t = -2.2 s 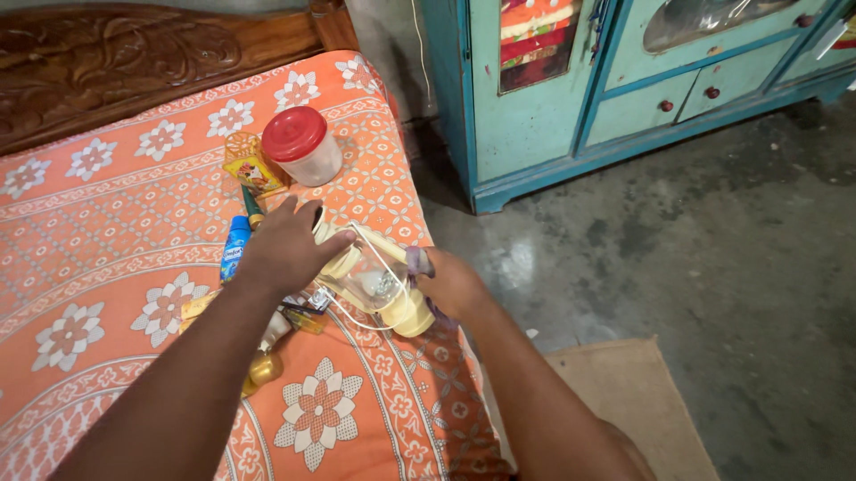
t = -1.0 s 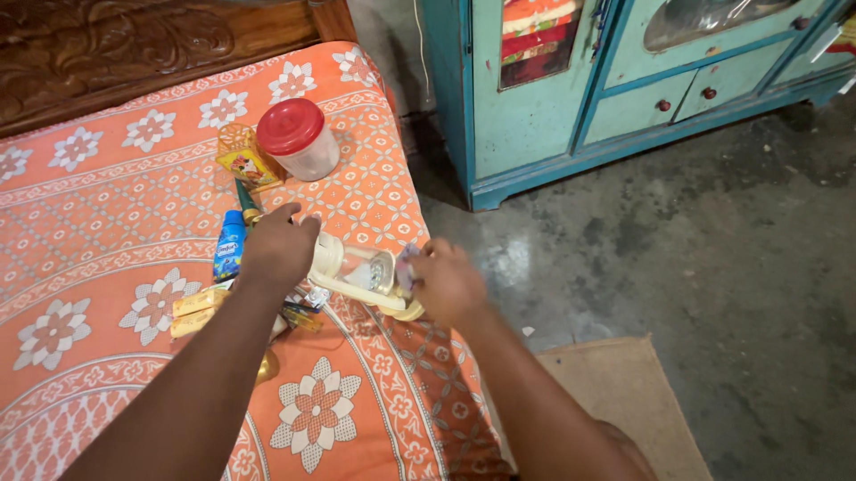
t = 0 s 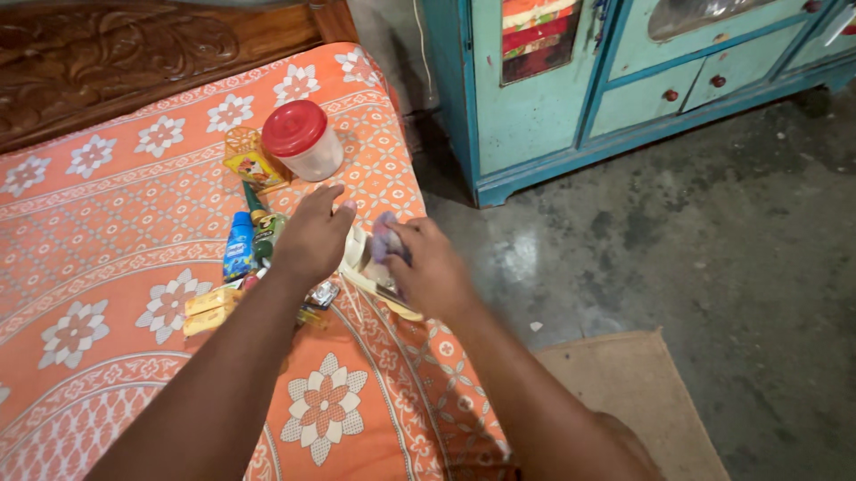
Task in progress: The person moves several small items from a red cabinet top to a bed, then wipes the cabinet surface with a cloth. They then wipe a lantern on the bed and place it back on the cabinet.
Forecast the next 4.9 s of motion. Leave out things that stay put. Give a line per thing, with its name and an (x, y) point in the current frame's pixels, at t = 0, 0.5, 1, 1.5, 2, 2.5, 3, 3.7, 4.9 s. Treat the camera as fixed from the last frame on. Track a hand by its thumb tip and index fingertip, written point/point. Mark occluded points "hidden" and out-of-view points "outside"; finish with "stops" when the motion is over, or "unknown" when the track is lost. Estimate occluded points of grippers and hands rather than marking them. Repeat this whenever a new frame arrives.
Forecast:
purple cloth: (387, 240) (374, 261) (388, 242) (381, 249) (427, 291) (435, 295) (433, 294) (453, 333) (447, 312)
left hand: (347, 204)/(336, 186) (341, 213)/(334, 189) (327, 221)/(327, 195) (335, 239)/(350, 207) (300, 231)/(312, 212) (294, 217)/(303, 213) (291, 217)/(303, 216) (292, 233)/(298, 227) (289, 226)/(300, 221)
right hand: (391, 262)/(391, 226) (378, 272)/(391, 237) (392, 254)/(393, 216) (389, 251)/(382, 243) (421, 258)/(421, 273) (428, 267)/(429, 267) (426, 269)/(426, 262) (430, 300)/(436, 301) (438, 281)/(430, 272)

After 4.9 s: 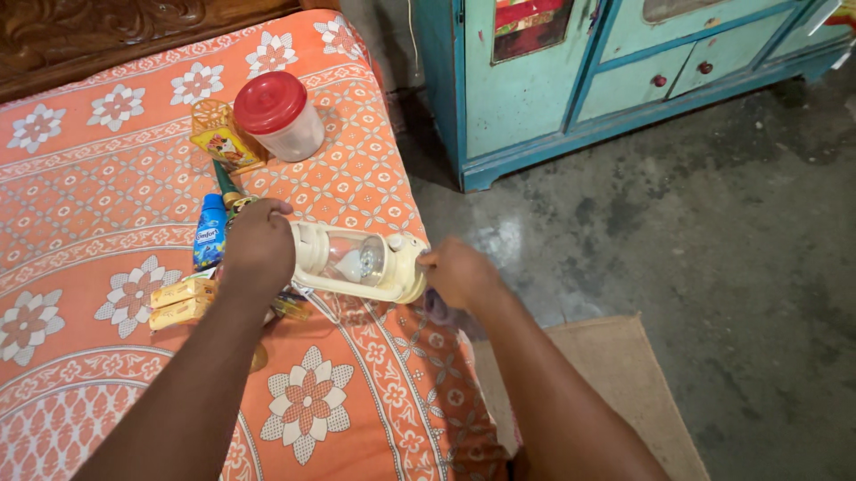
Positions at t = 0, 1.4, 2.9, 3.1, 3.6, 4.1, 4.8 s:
cream plastic lantern: (353, 259) (353, 254) (311, 251) (319, 247) (297, 272) (297, 283) (301, 267)
purple cloth: (440, 305) (427, 317) (421, 254) (410, 246) (376, 281) (378, 277) (382, 293)
left hand: (272, 214)/(284, 208) (323, 257)/(322, 201) (348, 278)/(327, 216) (359, 274)/(338, 213) (332, 291)/(303, 244) (336, 298)/(312, 252) (304, 282)/(220, 279)
right hand: (431, 272)/(423, 263) (410, 265)/(415, 260) (431, 225)/(420, 224) (413, 226)/(403, 208) (384, 266)/(366, 257) (372, 261)/(369, 244) (362, 263)/(378, 283)

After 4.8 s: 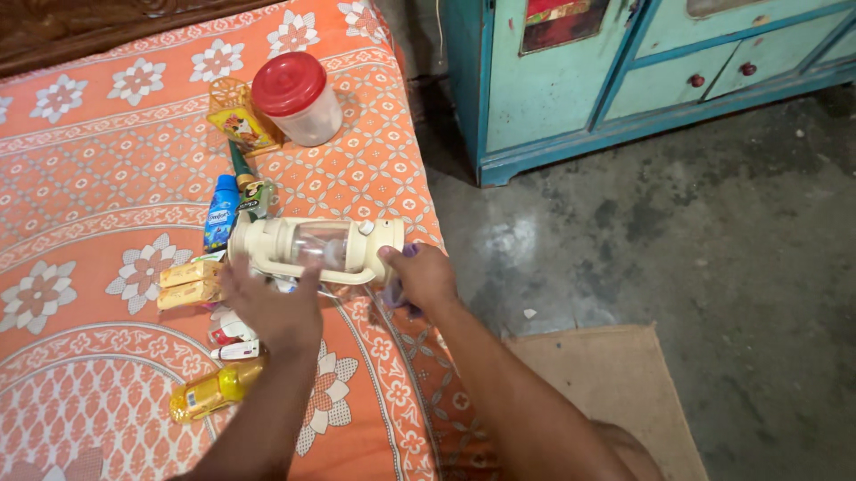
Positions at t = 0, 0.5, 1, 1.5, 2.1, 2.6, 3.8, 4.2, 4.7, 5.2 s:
cream plastic lantern: (318, 250) (322, 226) (217, 168) outside hidden hidden hidden hidden hidden outside
purple cloth: (399, 282) (401, 288) (337, 297) outside hidden hidden hidden hidden hidden hidden
left hand: (320, 265)/(236, 256) (306, 223)/(316, 228) (172, 159)/(184, 161) outside unknown
right hand: (380, 250)/(396, 272) (378, 256)/(395, 280) (324, 328)/(343, 289) outside unknown

